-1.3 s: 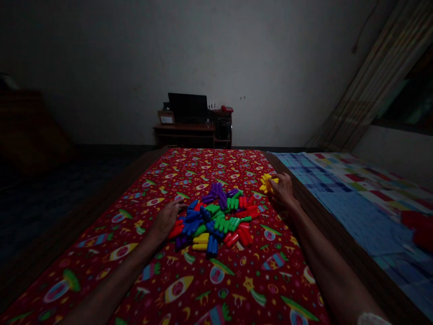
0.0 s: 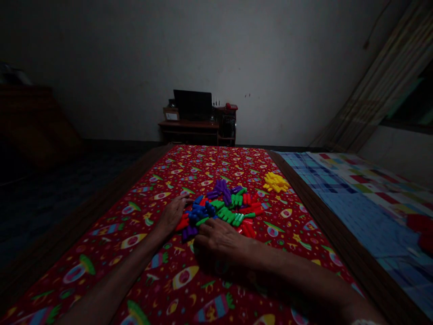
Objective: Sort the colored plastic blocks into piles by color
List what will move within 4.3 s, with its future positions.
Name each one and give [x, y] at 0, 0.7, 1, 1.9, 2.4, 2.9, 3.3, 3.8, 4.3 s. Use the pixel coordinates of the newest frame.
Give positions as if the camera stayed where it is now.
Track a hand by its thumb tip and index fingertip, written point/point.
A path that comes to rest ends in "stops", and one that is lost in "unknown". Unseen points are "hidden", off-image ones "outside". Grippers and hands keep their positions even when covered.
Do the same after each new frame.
yellow plastic block: [243, 203] [268, 182] [271, 187] [268, 187] hidden hidden hidden hidden hidden
purple plastic block: hidden hidden hidden hidden hidden hidden [220, 195] [220, 195] [246, 182]
right hand: [204, 249]/[200, 247] [267, 186]/[261, 185] [273, 192]/[270, 192] [263, 187]/[266, 177] [229, 183]/[221, 186] unknown

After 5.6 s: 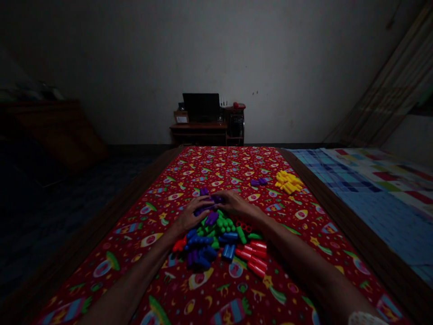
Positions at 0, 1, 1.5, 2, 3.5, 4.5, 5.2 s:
purple plastic block: [216, 199] [254, 184] [255, 184] hidden hidden hidden hidden
purple plastic block: hidden [219, 205] [223, 199] [257, 179] hidden hidden hidden
left hand: [209, 209]/[212, 205] [203, 201]/[205, 195] [202, 201]/[203, 194] [201, 201]/[204, 196] [193, 196]/[198, 191] [188, 194]/[181, 183] [193, 196]/[183, 183]
right hand: [214, 208]/[207, 200] [256, 180]/[251, 175] [228, 200]/[221, 196] [258, 182]/[256, 181] [226, 195]/[221, 193] [208, 200]/[204, 202] [256, 171]/[257, 174]

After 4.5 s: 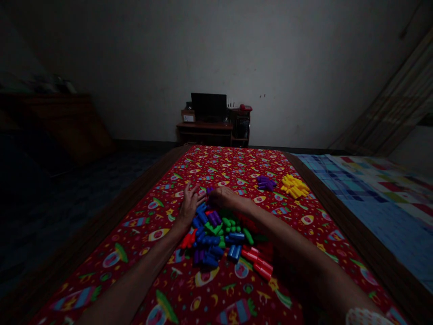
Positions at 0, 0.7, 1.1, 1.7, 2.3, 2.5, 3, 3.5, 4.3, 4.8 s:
purple plastic block: [210, 190] [210, 190] [234, 186] [263, 181] hidden hidden hidden hidden hidden hidden
purple plastic block: hidden [213, 206] [213, 206] [213, 206] [213, 206] [212, 205] [254, 181] hidden hidden hidden
purple plastic block: [246, 208] [246, 208] [246, 208] [246, 208] [246, 208] [246, 208] [246, 208] [246, 208] [246, 208] [253, 199]
left hand: [196, 192]/[190, 182] [200, 195]/[191, 181] [200, 195]/[190, 181] [201, 196]/[192, 181] [201, 196]/[191, 180] [201, 196]/[191, 181] [202, 197]/[197, 183] [202, 197]/[197, 182] [201, 197]/[199, 185] [201, 197]/[200, 186]
right hand: [215, 200]/[211, 201] [263, 174]/[263, 177] [208, 193]/[208, 190] [271, 173]/[270, 177] [227, 198]/[220, 197] [219, 206]/[214, 207] [257, 186]/[259, 186] [253, 189]/[255, 194] [268, 186]/[265, 184] [253, 195]/[249, 192]

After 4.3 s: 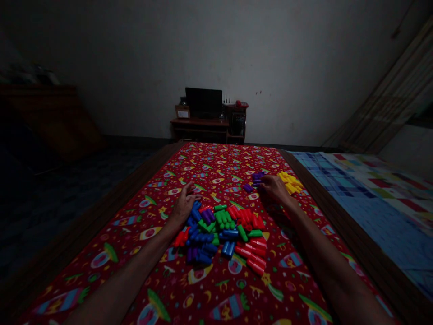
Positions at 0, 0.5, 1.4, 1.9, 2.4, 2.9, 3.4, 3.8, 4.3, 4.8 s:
purple plastic block: [248, 189] [253, 186] [261, 180] hidden hidden hidden hidden hidden hidden hidden
purple plastic block: [208, 217] [208, 217] [208, 217] [217, 207] [226, 199] [251, 175] hidden hidden hidden hidden
purple plastic block: [191, 255] [191, 255] [191, 255] [191, 255] [191, 255] [191, 255] [191, 255] [191, 255] [223, 210] [246, 178]
right hand: [263, 183]/[259, 180] [247, 192]/[243, 189] [266, 176]/[264, 176] [208, 230]/[201, 219] [220, 206]/[215, 202] [253, 181]/[247, 175] [232, 193]/[225, 190] [203, 229]/[195, 227] [188, 274]/[189, 267] [240, 185]/[235, 175]

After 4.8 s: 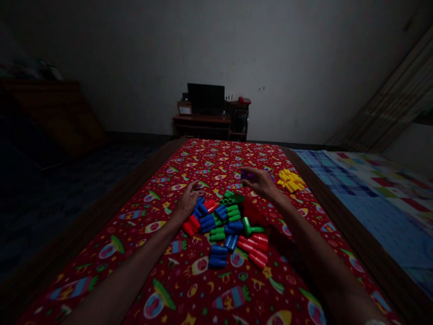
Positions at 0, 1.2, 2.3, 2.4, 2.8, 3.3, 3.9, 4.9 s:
purple plastic block: hidden hidden [237, 190] [238, 189] [270, 170] [265, 173] hidden hidden
green plastic block: hidden hidden hidden hidden hidden hidden [225, 195] [309, 208]
left hand: [199, 191]/[200, 181] [218, 206]/[220, 201] [225, 208]/[225, 188] [224, 208]/[223, 188] [224, 208]/[224, 192] [223, 205]/[224, 197] [204, 193]/[207, 188] [222, 199]/[223, 197]
right hand: [243, 182]/[237, 172] [239, 206]/[233, 205] [237, 201]/[234, 189] [240, 198]/[238, 189] [267, 171]/[269, 164] [262, 170]/[260, 167] [221, 204]/[216, 191] [263, 209]/[258, 198]

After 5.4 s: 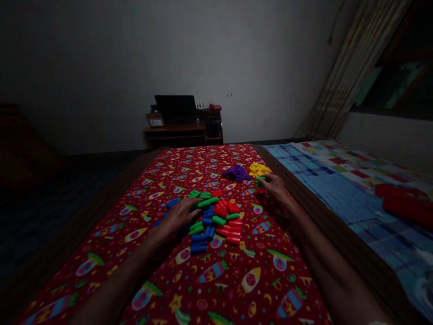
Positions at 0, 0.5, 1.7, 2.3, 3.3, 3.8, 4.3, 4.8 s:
green plastic block: hidden [209, 199] [246, 184] [266, 189] hidden hidden hidden hidden
green plastic block: hidden hidden [200, 197] [203, 204] [269, 183] hidden hidden hidden
green plastic block: hidden hidden hidden hidden [202, 198] [219, 201] [271, 190] [271, 193]
left hand: [200, 209]/[202, 203] [198, 200]/[200, 199] [205, 202]/[204, 199] [210, 207]/[209, 203] [204, 203]/[205, 192] [213, 206]/[212, 201] [196, 200]/[200, 194] [223, 201]/[222, 196]
right hand: [258, 179]/[257, 181] [272, 177]/[270, 179] [243, 186]/[245, 191] [225, 195]/[221, 199] [274, 178]/[276, 182] [224, 204]/[220, 203] [276, 195]/[275, 191] [223, 206]/[216, 199]

